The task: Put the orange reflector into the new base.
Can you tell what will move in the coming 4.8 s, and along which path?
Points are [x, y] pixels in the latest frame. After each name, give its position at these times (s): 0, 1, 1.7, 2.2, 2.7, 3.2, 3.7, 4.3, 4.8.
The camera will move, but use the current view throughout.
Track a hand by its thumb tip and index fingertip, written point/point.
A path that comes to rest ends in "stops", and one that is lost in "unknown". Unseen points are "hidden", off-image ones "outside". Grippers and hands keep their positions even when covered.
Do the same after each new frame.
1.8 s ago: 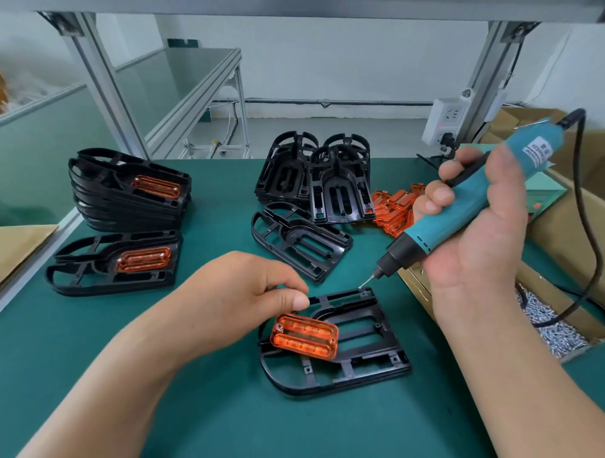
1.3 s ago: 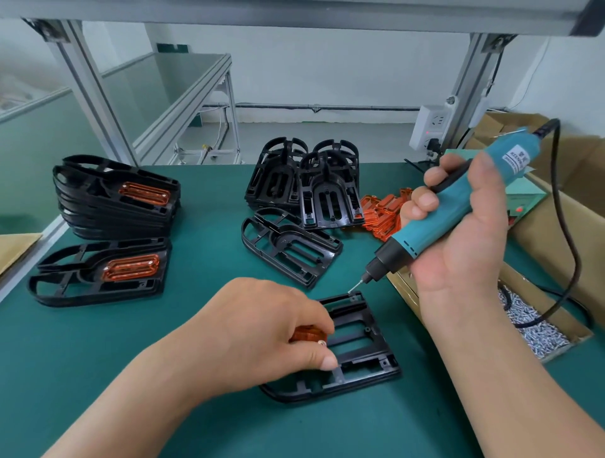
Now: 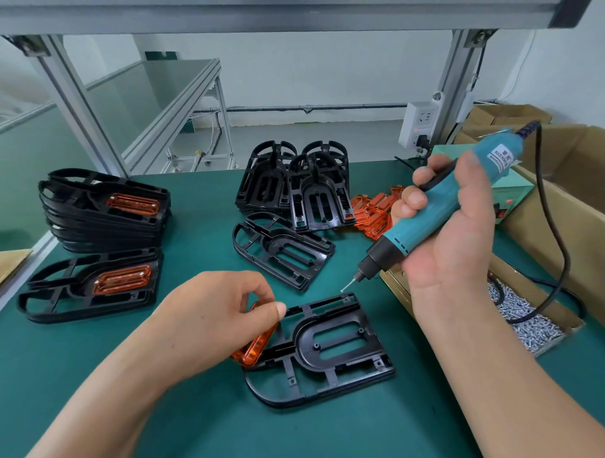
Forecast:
orange reflector: [257, 338] [343, 330] [355, 329] [354, 331] [339, 340] [338, 348] [330, 345] stops
black plastic base: [319, 351] [319, 351] [332, 348] [333, 348] [314, 359] [312, 361] [311, 360] [307, 361] [306, 360]
left hand: [283, 301]/[267, 308] [325, 308]/[306, 323] [354, 326]/[339, 312] [348, 320]/[342, 310] [337, 330]/[329, 317] [361, 330]/[315, 302] [337, 307]/[321, 273] [331, 336]/[292, 309] [339, 315]/[307, 297]

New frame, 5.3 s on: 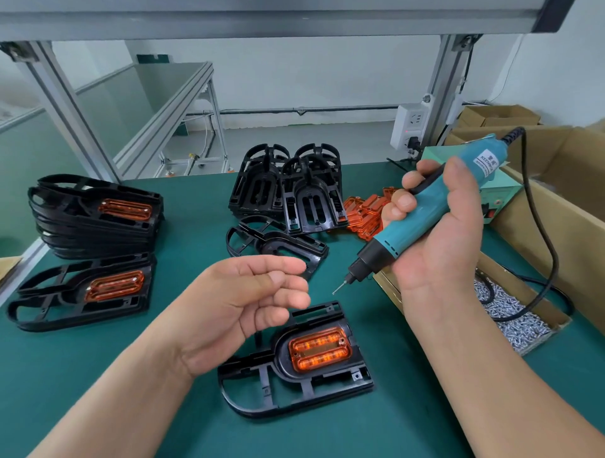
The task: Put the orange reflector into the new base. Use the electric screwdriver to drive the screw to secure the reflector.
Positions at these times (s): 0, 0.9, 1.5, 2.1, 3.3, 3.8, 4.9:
teal electric screwdriver: [425, 208] [429, 209] [428, 208] [419, 212] [406, 208] [384, 213] [344, 229]
small silver screw: hidden hidden hidden [326, 301] [344, 325] [343, 337] [341, 341]
left hand: [283, 279]/[302, 273] [318, 298]/[322, 311] [315, 305]/[328, 295] [316, 306]/[330, 298] [331, 323]/[311, 270] [330, 329]/[303, 295] [326, 331]/[297, 311]
right hand: [439, 165]/[419, 173] [452, 161]/[426, 168] [451, 159]/[425, 168] [438, 163]/[412, 173] [401, 165]/[384, 178] [368, 183]/[353, 193] [298, 249]/[293, 236]

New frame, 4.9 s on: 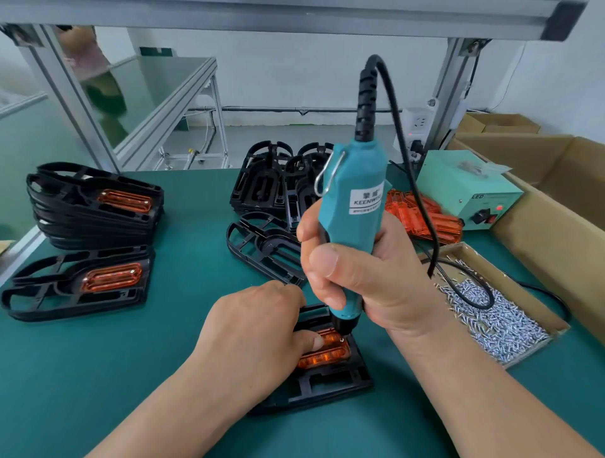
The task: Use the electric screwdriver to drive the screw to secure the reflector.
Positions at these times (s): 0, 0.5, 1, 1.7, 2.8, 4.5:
teal electric screwdriver: [352, 227] [334, 224] [413, 210] [424, 222] [426, 219] [371, 231]
left hand: [326, 330]/[297, 309] [325, 328]/[300, 303] [285, 283]/[298, 272] [301, 299]/[306, 301] [316, 316]/[327, 307] [290, 331]/[277, 316]
right hand: [304, 244]/[299, 232] [301, 226]/[297, 227] [412, 174]/[392, 181] [446, 172]/[419, 183] [451, 170]/[424, 182] [357, 205]/[337, 207]

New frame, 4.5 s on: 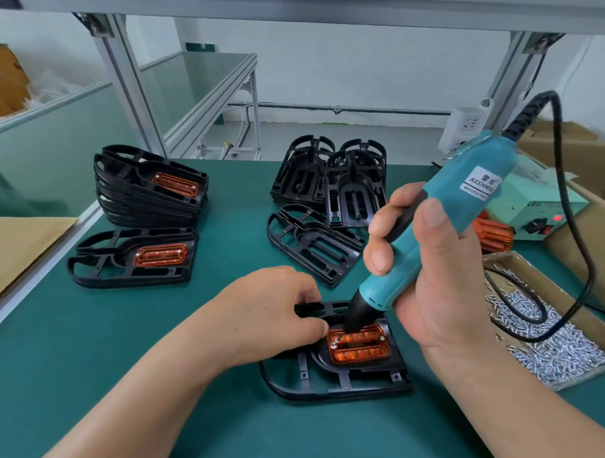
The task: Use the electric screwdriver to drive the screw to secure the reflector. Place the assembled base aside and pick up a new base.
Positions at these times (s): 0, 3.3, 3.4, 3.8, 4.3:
teal electric screwdriver: [433, 227] hidden [466, 226] [467, 228] [474, 229]
orange reflector: [358, 345] [157, 249] [158, 248] [153, 247] [153, 247]
black plastic base: [336, 353] [135, 252] [137, 250] [127, 245] [127, 245]
black plastic base: [315, 243] [315, 243] [315, 243] [315, 243] [316, 258]
left hand: [329, 323]/[316, 307] [126, 277]/[155, 219] [127, 273]/[157, 225] [228, 269]/[240, 233] [312, 284]/[322, 270]

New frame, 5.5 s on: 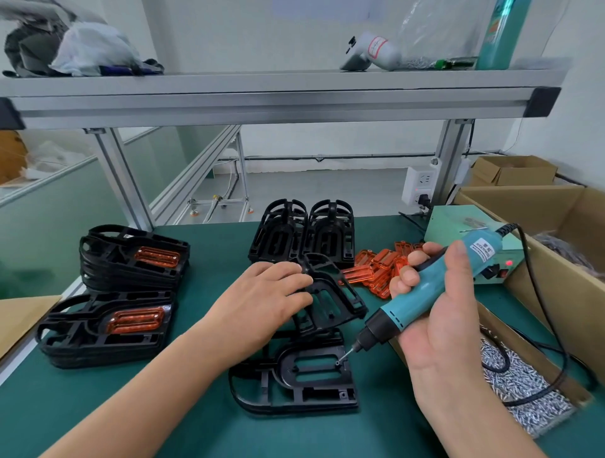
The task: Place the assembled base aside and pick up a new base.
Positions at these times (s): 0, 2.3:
teal electric screwdriver: [428, 288] [461, 281]
black plastic base: [295, 374] [308, 388]
black plastic base: [320, 293] [275, 289]
left hand: [284, 311]/[309, 300] [350, 338]/[336, 333]
right hand: [447, 241]/[424, 251] [496, 243]/[462, 244]

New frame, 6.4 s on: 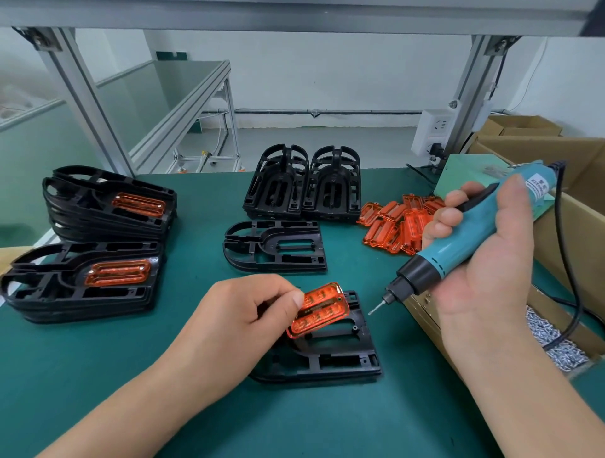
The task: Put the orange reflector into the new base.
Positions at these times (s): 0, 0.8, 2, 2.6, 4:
black plastic base: [317, 345] [317, 345] [310, 349] [309, 352] [288, 352]
orange reflector: [317, 310] [318, 323] [320, 338] [323, 342] [310, 343]
left hand: [296, 294]/[296, 306] [306, 303]/[304, 306] [321, 347]/[327, 332] [327, 346]/[335, 309] unknown
right hand: [513, 183]/[472, 191] [497, 181]/[463, 194] [497, 181]/[463, 194] [498, 184]/[466, 202] unknown

